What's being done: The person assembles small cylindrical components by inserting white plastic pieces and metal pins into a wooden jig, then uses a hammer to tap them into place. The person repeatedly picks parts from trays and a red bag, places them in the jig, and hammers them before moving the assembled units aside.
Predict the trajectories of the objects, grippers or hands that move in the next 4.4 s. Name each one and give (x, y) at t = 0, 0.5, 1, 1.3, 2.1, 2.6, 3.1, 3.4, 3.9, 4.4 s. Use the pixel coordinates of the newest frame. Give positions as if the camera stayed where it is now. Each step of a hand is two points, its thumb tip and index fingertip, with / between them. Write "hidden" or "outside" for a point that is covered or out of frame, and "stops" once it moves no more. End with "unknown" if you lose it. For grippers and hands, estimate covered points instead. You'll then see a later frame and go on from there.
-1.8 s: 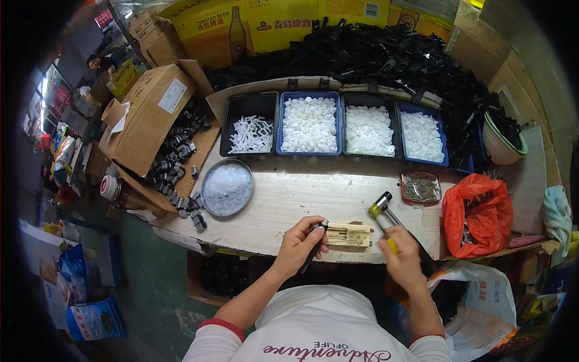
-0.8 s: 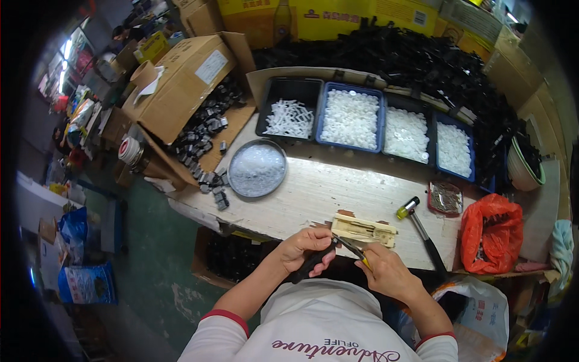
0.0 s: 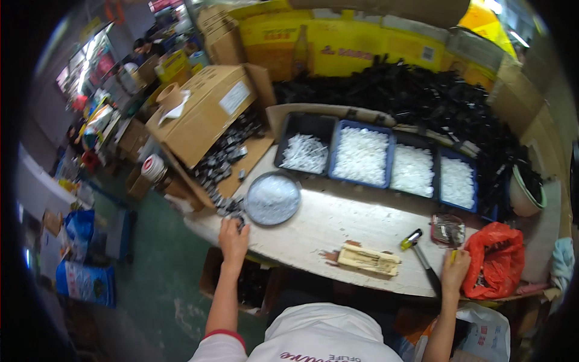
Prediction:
small metal motor: (238, 223) (261, 243) (275, 250) (282, 254) (282, 233) (312, 242) (346, 253) (351, 255) (346, 256) (346, 256)
black plastic half housing: hidden hidden hidden (380, 77) (423, 246) (370, 259) (366, 258) (367, 260) stops
left hand: (247, 228)/(239, 225) (263, 245)/(263, 238) (282, 252)/(281, 246) (281, 261)/(278, 254) (283, 238)/(282, 232) (311, 245)/(311, 236) (342, 252)/(343, 248) (351, 255)/(349, 251) (354, 223)/(352, 220) (363, 168)/(359, 163)
right hand: (449, 253)/(456, 254) (420, 196)/(420, 191) (362, 100)/(360, 98) (373, 89)/(370, 87) (428, 250)/(424, 241) (358, 268)/(359, 257) (366, 257)/(366, 244) (370, 255)/(367, 250) (408, 241)/(410, 236) (441, 228)/(442, 227)

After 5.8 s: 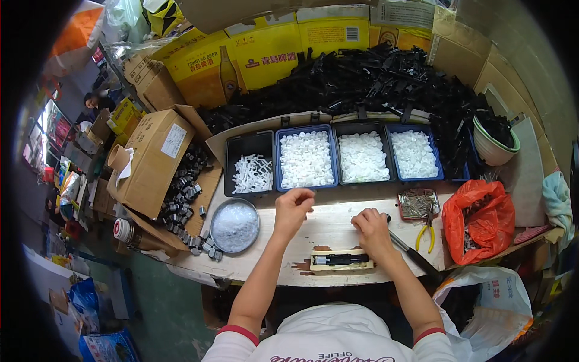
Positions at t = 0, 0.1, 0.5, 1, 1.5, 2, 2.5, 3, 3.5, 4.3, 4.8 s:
white plastic gear: hidden hidden hidden (324, 215) (332, 251) (334, 255) (333, 251) (329, 261) stops
thin metal pin: hidden hidden hidden (354, 228) (337, 248) (334, 249) (336, 251) hidden hidden hidden hidden
left hand: (311, 197)/(312, 192) (309, 202)/(309, 198) (324, 178)/(322, 175) (325, 213)/(326, 211) (329, 254)/(334, 248) (333, 257)/(335, 243) (329, 256)/(333, 247) (323, 259)/(327, 248) (333, 259)/(331, 248) (352, 170)/(353, 168) (357, 179)/(357, 176)

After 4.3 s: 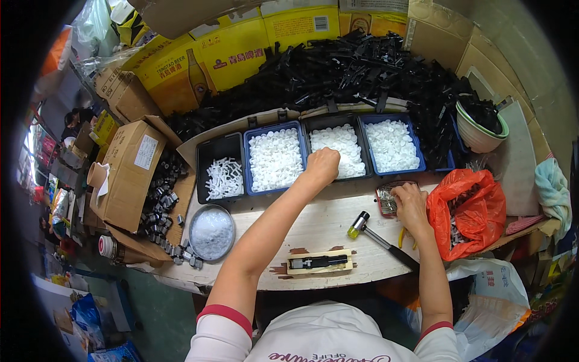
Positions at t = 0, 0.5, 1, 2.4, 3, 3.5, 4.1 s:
white plastic gear: hidden (332, 177) (327, 246) (314, 262) hidden hidden hidden
thin metal pin: hidden (389, 200) (330, 240) hidden hidden hidden hidden
left hand: (328, 166)/(329, 164) (329, 177)/(330, 173) (323, 249)/(322, 245) (316, 268)/(315, 257) (372, 173)/(370, 171) (386, 148)/(383, 145) (389, 146)/(392, 140)
right hand: (397, 198)/(395, 196) (388, 202)/(387, 200) (333, 237)/(331, 238) (331, 265)/(323, 260) (393, 206)/(396, 201) (387, 202)/(387, 197) (395, 203)/(393, 198)

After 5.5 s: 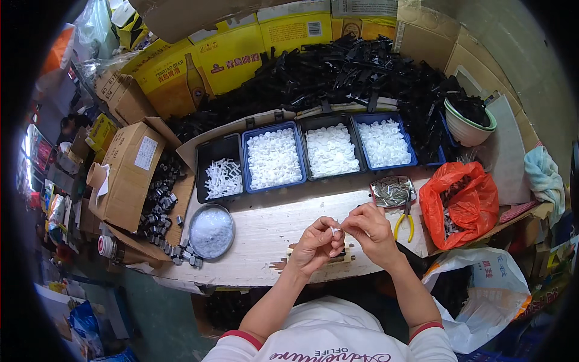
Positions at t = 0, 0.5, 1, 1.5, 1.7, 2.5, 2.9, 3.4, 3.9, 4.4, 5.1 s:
white plastic gear: (335, 231) (331, 236) (325, 245) (320, 254) (319, 255) hidden hidden hidden hidden hidden hidden
thin metal pin: (339, 226) (335, 232) (327, 241) hidden hidden hidden hidden hidden hidden hidden hidden
white plastic rod: hidden hidden hidden hidden hidden hidden hidden hidden hidden (219, 177) (243, 199)
left hand: (330, 233)/(333, 226) (326, 237)/(326, 233) (323, 250)/(321, 238) (320, 258)/(317, 242) (318, 259)/(315, 242) (316, 262)/(314, 258) (320, 261)/(316, 253) (306, 251)/(306, 241) (241, 179)/(242, 173) (229, 176)/(225, 174) (253, 201)/(250, 202)
right hand: (346, 230)/(346, 225) (340, 234)/(338, 231) (333, 245)/(329, 239) (328, 254)/(328, 250) (327, 256)/(328, 252) (326, 260)/(327, 257) (385, 225)/(385, 222) (450, 203)/(455, 194) (451, 196)/(452, 193) (461, 191)/(462, 191) (457, 196)/(457, 197)

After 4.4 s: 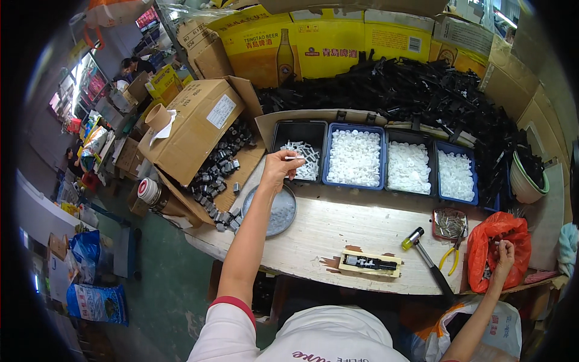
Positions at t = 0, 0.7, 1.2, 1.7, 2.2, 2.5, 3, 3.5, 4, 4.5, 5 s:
white plastic rod: (293, 158) (312, 187) hidden hidden hidden hidden hidden hidden hidden hidden hidden
small translucent plastic piece: hidden hidden hidden hidden (299, 216) (345, 245) (353, 246) (348, 247) stops
gray plastic piece: hidden hidden hidden hidden (432, 251) (375, 251) (385, 251) (490, 220) (499, 205) hidden hidden
left hand: (304, 160)/(299, 158) (322, 193)/(318, 193) (316, 225)/(314, 223) (288, 204)/(290, 203) (301, 216)/(303, 212) (344, 239)/(347, 235) (346, 242)/(348, 239) (342, 243)/(344, 240) stops
right hand: (502, 242)/(502, 242) (497, 245)/(497, 246) (501, 243)/(501, 241) (500, 244)/(501, 239) (433, 258)/(434, 249) (379, 258)/(380, 248) (386, 257)/(390, 247) (488, 223)/(492, 218) (501, 205)/(504, 201) (494, 198)/(498, 190) (487, 257)/(494, 247)

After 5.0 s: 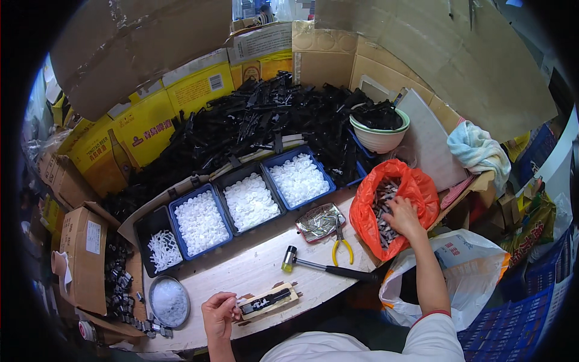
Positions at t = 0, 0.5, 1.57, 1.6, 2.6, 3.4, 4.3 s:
small translucent plastic piece: (237, 298) (232, 299) (250, 299) (251, 299) (257, 306) hidden hidden
gray plastic piece: hidden hidden (368, 209) (355, 220) (266, 303) (286, 294) (286, 294)
left hand: (232, 300)/(233, 297) (227, 300)/(228, 297) (246, 300)/(248, 296) (247, 300)/(249, 296) (252, 301)/(255, 297) (271, 303)/(262, 291) (272, 307)/(271, 302)
right hand: (387, 217)/(389, 203) (428, 196)/(426, 193) (376, 209)/(372, 206) (364, 220)/(360, 217) (279, 302)/(273, 296) (295, 291)/(295, 290) (292, 291)/(299, 288)

